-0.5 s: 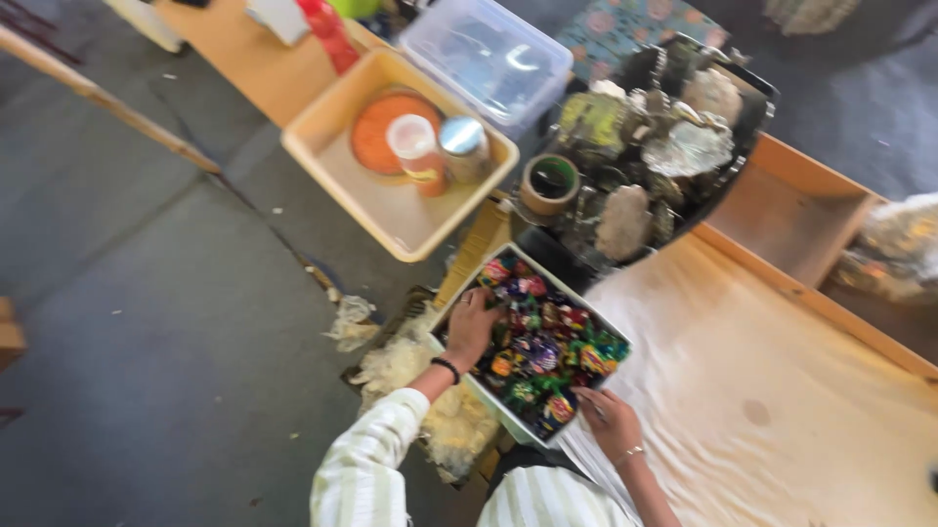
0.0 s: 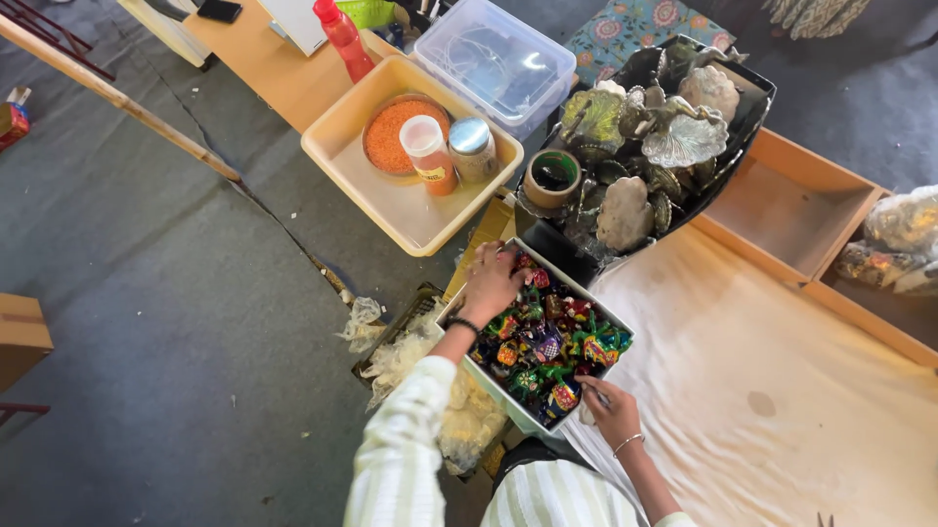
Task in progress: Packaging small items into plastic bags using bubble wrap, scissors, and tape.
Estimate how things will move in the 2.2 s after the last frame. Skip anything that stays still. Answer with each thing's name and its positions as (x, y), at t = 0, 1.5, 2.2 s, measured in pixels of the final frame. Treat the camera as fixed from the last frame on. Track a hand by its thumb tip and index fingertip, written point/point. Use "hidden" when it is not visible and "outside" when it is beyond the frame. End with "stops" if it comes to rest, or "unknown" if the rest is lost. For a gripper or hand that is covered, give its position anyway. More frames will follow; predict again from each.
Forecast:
dark blue and pink elephant figurine: hidden (542, 358) (635, 386)
teal elephant figurine: hidden (577, 382) (677, 433)
left hand: (532, 278)/(517, 253) (530, 364)/(566, 355) (624, 387)/(671, 404)
right hand: (584, 390)/(579, 377) (581, 397)/(579, 391) (729, 467)/(733, 457)

